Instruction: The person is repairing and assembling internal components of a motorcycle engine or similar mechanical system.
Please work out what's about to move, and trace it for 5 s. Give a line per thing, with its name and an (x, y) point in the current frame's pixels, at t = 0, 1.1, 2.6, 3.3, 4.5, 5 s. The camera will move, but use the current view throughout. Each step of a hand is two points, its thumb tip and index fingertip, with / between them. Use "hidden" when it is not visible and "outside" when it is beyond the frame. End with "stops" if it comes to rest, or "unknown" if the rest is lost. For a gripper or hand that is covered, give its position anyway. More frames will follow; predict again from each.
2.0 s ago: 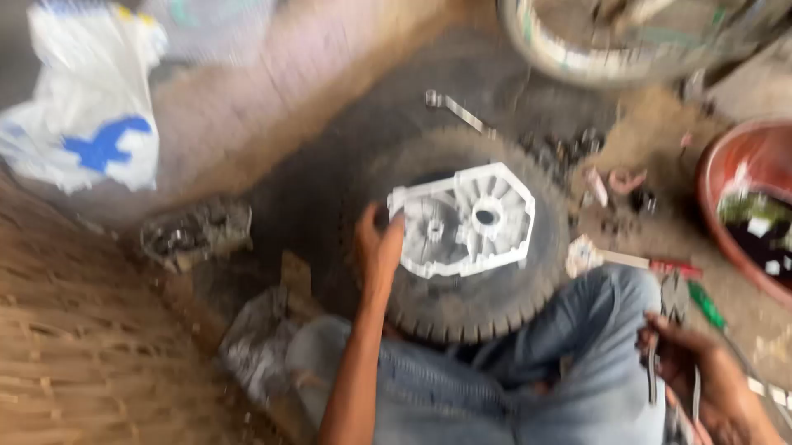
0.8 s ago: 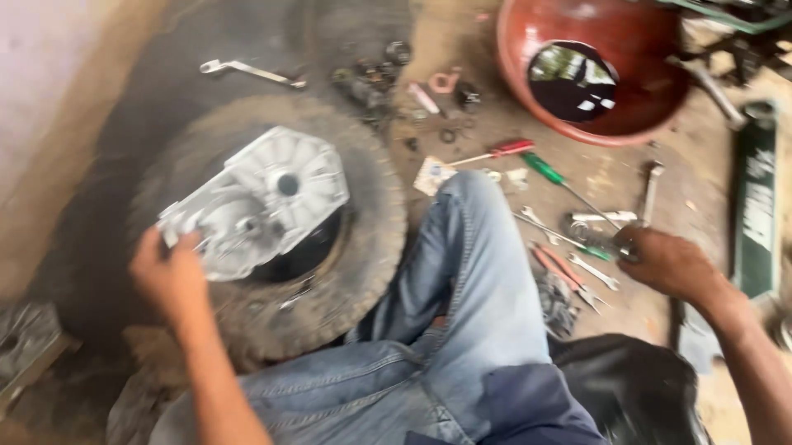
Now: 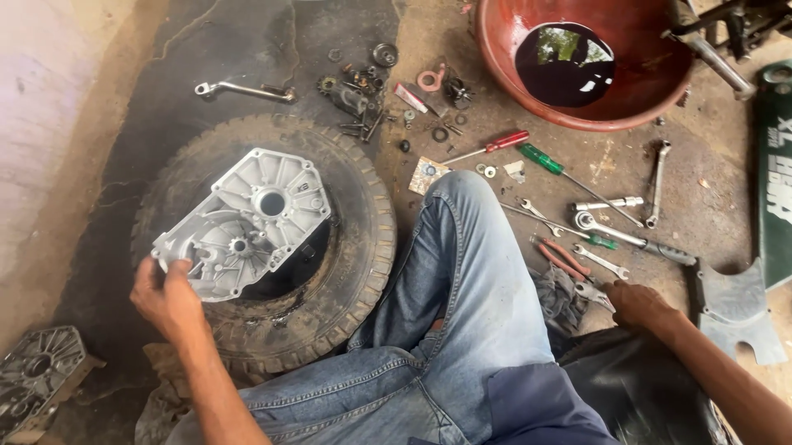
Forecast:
clean silver engine casing: (245, 225) (268, 246) (271, 228) (265, 263) stops
steel pliers: (604, 297) (611, 316) stops
gear shaft with coil spring: (457, 93) (450, 93) (409, 353) outside outside outside
left hand: (182, 263)/(172, 245) (198, 277)/(176, 264) (200, 265)/(163, 255) (374, 370)/(357, 277) (352, 299)/(370, 283) (341, 288)/(375, 294)
right hand: (621, 314)/(605, 288) (458, 114)/(478, 87) (454, 319)/(418, 263) (397, 363)/(346, 247) (433, 355)/(379, 278) (433, 345)/(395, 286)

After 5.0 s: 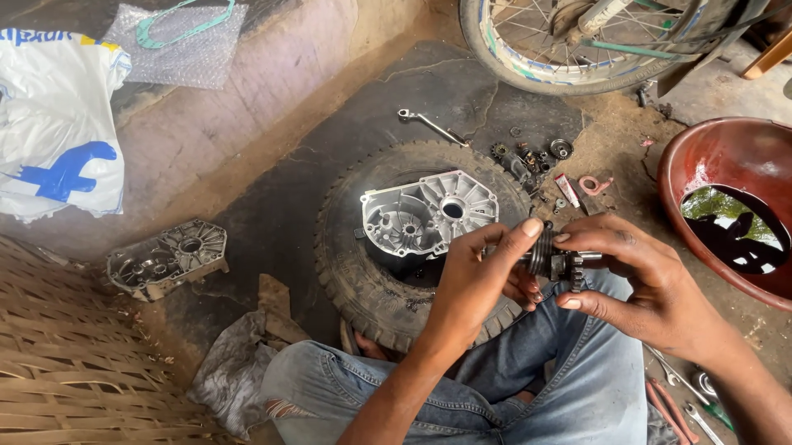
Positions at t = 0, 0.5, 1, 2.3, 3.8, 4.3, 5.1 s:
gear shaft with coil spring: (552, 258) (557, 249) (561, 247) (552, 284) (467, 309) (305, 210) (301, 209)
pink ring plate with tab: (593, 185) (593, 185) (593, 185) (593, 185) (593, 185) (593, 185) (572, 174)
left hand: (526, 229)/(531, 255) (539, 264)/(539, 216) (542, 269)/(532, 223) (528, 313)/(543, 251) (448, 306)/(457, 289) (289, 215)/(295, 195) unknown
right hand: (567, 308)/(562, 247) (587, 290)/(579, 229) (591, 285)/(578, 228) (564, 328)/(573, 255) (477, 350)/(477, 303) (590, 231)/(597, 214) (580, 209)/(566, 197)

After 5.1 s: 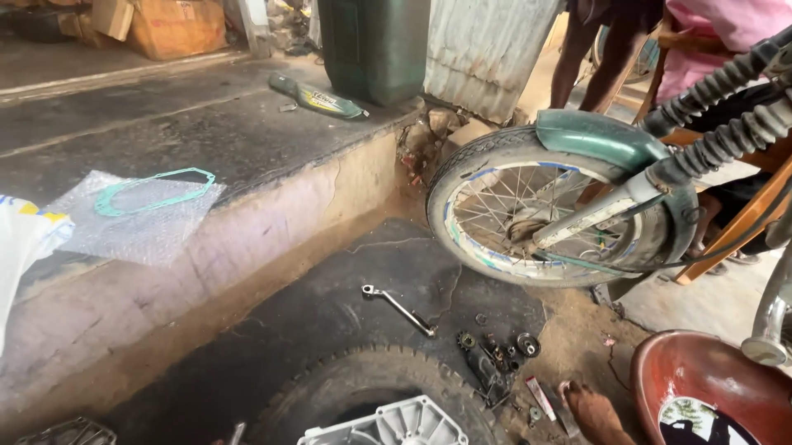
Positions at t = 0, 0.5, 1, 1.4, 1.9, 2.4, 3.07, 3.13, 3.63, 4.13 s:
gear shaft with coil spring: (280, 407) (278, 397) (294, 430) (291, 431) (292, 432) (298, 431) (297, 436) (296, 434) (251, 410) (274, 413)
pink ring plate with tab: (572, 393) (553, 389) outside (453, 439) outside outside outside stops
right hand: (581, 404)/(565, 387) (596, 420)/(585, 398) outside outside/(481, 430) outside outside/(401, 418) (423, 439)/(414, 407) outside/(420, 419) outside outside

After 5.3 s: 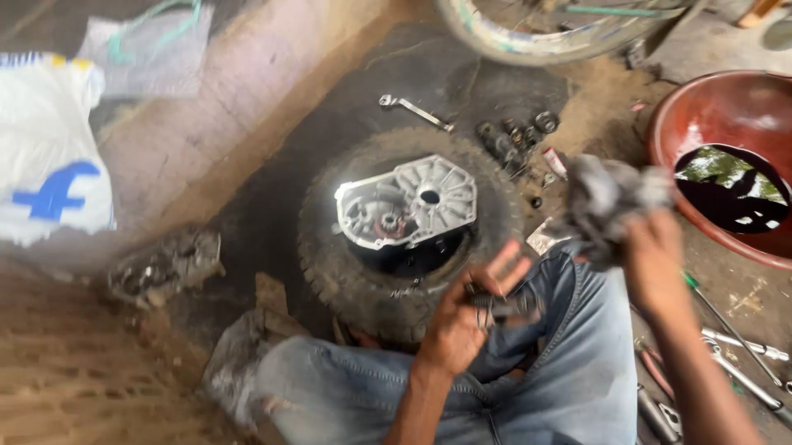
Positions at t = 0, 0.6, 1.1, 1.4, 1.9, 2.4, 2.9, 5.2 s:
gear shaft with coil spring: (505, 304) (483, 291) (452, 292) (480, 301) (442, 286) (399, 278) (399, 272) (406, 274)
small dark grey rag: (613, 205) (524, 308) (536, 272) (506, 279) (545, 257) (437, 380) (461, 358) (556, 283)
left hand: (485, 314)/(494, 288) (502, 312)/(507, 274) (433, 300)/(442, 253) (469, 318)/(474, 259) (420, 290)/(422, 247) (377, 280)/(376, 240) (378, 278)/(377, 245) (399, 288)/(414, 268)
right hand: (617, 232)/(610, 224) (542, 318)/(544, 291) (560, 291)/(561, 271) (520, 281)/(516, 256) (553, 241)/(551, 227) (461, 372)/(464, 357) (462, 343)/(470, 335) (610, 292)/(619, 261)

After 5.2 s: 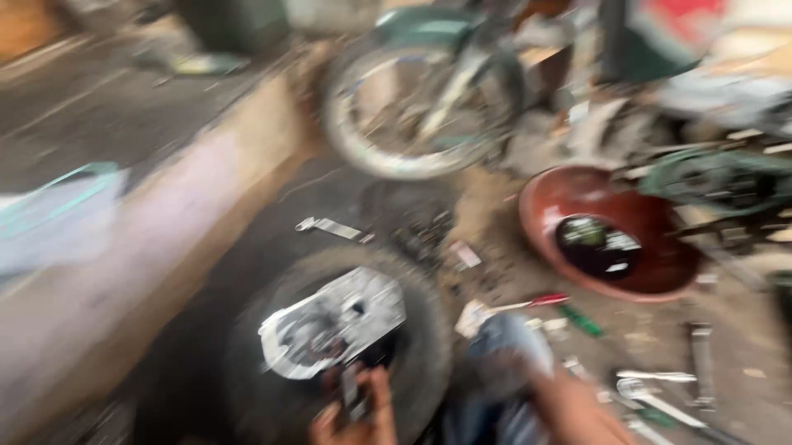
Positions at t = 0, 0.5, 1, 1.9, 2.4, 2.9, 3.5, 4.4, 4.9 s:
gear shaft with coil spring: (351, 396) (389, 389) (398, 377) (415, 370) (405, 370) (339, 307) (338, 310) (341, 317) (334, 325)
left hand: (346, 412)/(359, 388) (371, 398)/(370, 371) (386, 381)/(389, 370) (426, 391)/(408, 369) (408, 384)/(396, 380) (277, 305)/(269, 296) (275, 299)/(278, 298) (279, 300)/(283, 298) (280, 300)/(285, 299)
right hand: (548, 380)/(548, 348) (611, 394)/(613, 343) (410, 415)/(405, 378) (427, 415)/(417, 354) (414, 391)/(404, 346) (353, 319)/(321, 306) (348, 323)/(321, 315) (353, 325)/(330, 317) (345, 319)/(320, 319)

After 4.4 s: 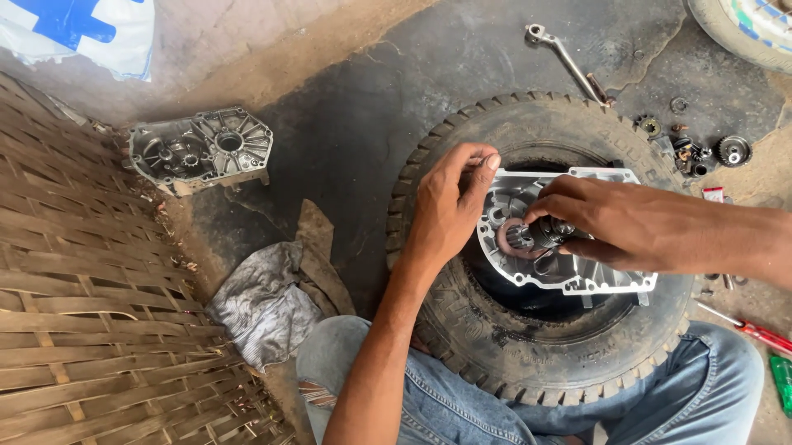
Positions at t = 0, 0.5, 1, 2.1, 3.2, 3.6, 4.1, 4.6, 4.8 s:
clean silver engine casing: (564, 231) (564, 232) (568, 226) (527, 216) (534, 214) (537, 214) (537, 218) stops
gear shaft with coil spring: (549, 230) (538, 237) (532, 225) (529, 219) (534, 236) (525, 234) (546, 235) (536, 235) (537, 233)
left hand: (497, 161)/(493, 155) (499, 162)/(495, 156) (516, 181)/(504, 155) (515, 249)/(509, 215) (527, 257)/(502, 223) (521, 258)/(502, 214) (527, 264)/(528, 196) (529, 264)/(538, 209) (535, 260)/(535, 204)
right hand: (566, 255)/(528, 214) (562, 241)/(522, 214) (542, 249)/(523, 207) (602, 216)/(580, 151) (568, 268)/(543, 210) (555, 268)/(542, 215) (579, 273)/(576, 209) (583, 322)/(596, 281) (580, 320)/(595, 283)

